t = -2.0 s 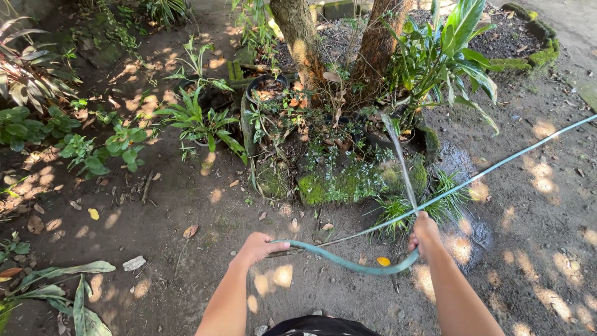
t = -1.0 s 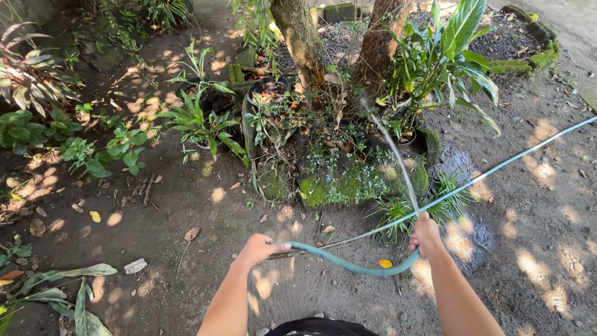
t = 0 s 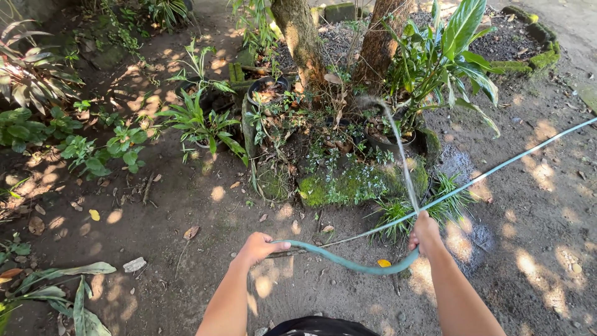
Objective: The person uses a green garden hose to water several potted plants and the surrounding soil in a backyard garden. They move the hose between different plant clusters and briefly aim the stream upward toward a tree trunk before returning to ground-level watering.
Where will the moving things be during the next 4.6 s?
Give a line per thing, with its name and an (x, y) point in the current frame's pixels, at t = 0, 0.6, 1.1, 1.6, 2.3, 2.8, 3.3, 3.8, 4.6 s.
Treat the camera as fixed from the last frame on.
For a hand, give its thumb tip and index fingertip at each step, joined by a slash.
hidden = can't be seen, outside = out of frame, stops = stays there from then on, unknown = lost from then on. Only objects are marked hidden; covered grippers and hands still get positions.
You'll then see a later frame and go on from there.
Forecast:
green garden hose: (351, 266) (350, 266) (350, 268) (350, 268) (349, 266) (348, 262) (331, 253) (284, 238) (259, 252)
left hand: (289, 248)/(266, 253) (287, 250)/(266, 254) (288, 250)/(267, 255) (287, 251)/(267, 257) (286, 251)/(266, 258) (284, 250)/(264, 257) (263, 242)/(243, 255) (219, 230)/(208, 245) (189, 248)/(176, 265)
right hand: (424, 215)/(413, 227) (425, 216)/(412, 227) (420, 212)/(409, 227) (411, 207)/(403, 221) (407, 200)/(400, 216) (406, 197)/(399, 212) (394, 195)/(386, 208) (361, 191)/(347, 202) (335, 195)/(321, 207)

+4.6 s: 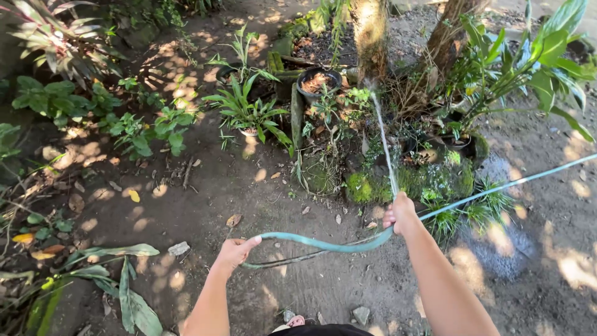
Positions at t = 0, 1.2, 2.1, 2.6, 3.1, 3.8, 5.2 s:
green garden hose: (330, 247) (340, 264) (338, 278) (334, 285) (334, 285) (335, 286) (338, 290)
left hand: (260, 240)/(247, 257) (272, 250)/(251, 264) (271, 256)/(251, 264) (270, 258)/(250, 266) stops
right hand: (404, 194)/(390, 206) (417, 218)/(406, 228) (419, 234)/(408, 248) (397, 233)/(390, 252) (400, 231)/(392, 248) (401, 233)/(393, 250) (405, 246)/(397, 263)

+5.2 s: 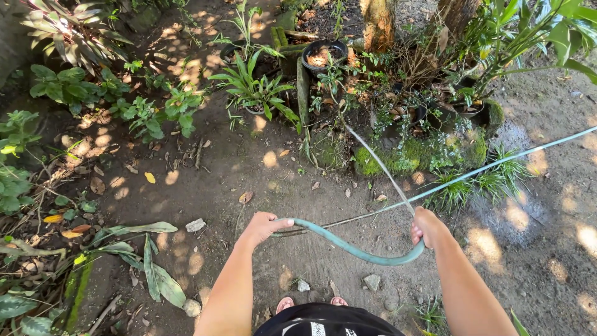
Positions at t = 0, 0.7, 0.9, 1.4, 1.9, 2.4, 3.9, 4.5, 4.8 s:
right hand: (421, 209)/(412, 226) (422, 210)/(413, 227) (421, 210)/(412, 227) (419, 206)/(411, 224) (419, 201)/(410, 217) (415, 201)/(408, 217) (432, 200)/(420, 211) stops

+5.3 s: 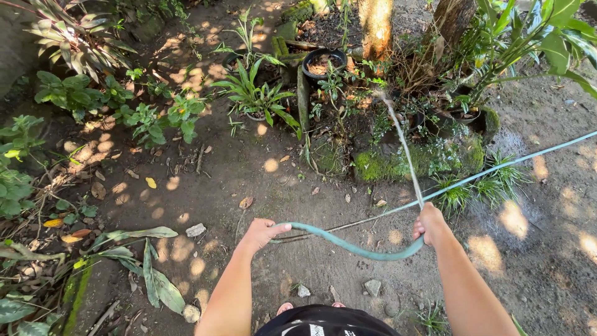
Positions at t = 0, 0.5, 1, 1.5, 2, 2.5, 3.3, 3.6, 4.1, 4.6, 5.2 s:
green garden hose: (354, 250) (353, 255) (353, 255) (346, 237) (337, 220) (333, 211) (336, 180) (341, 175) (347, 186) (360, 187) (380, 189)
left hand: (289, 230)/(271, 239) (290, 231)/(273, 239) (290, 232)/(272, 239) (280, 226)/(265, 237) (270, 225)/(259, 241) (268, 216)/(259, 233) (274, 195)/(267, 211) (283, 199)/(276, 217) (289, 214)/(282, 232) (300, 215)/(293, 236) (321, 212)/(312, 233)
right hand: (430, 206)/(418, 217) (417, 214)/(410, 230) (416, 208)/(408, 225) (394, 168)/(390, 187) (368, 146)/(367, 164) (365, 138)/(364, 154) (352, 115)/(353, 132) (349, 109)/(349, 127) (357, 115)/(356, 133) (367, 119)/(365, 134) (384, 120)/(382, 136)

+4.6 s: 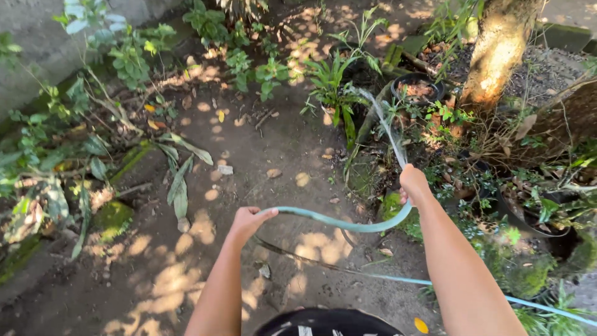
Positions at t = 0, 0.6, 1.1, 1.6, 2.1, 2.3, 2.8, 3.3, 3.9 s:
green garden hose: (351, 227) (368, 242) (371, 248) (371, 249) stops
left hand: (274, 213)/(257, 224) (293, 223)/(273, 234) (295, 227)/(275, 240) (296, 233)/(275, 243) (297, 230)/(277, 243) (297, 230)/(277, 243) (297, 234)/(278, 246) (298, 235)/(279, 248) (300, 239)/(279, 248)
right hand: (410, 169)/(401, 183) (425, 181)/(415, 196) (428, 188)/(416, 203) (430, 189)/(418, 203) (431, 189)/(420, 203) (431, 190)/(419, 204) stops

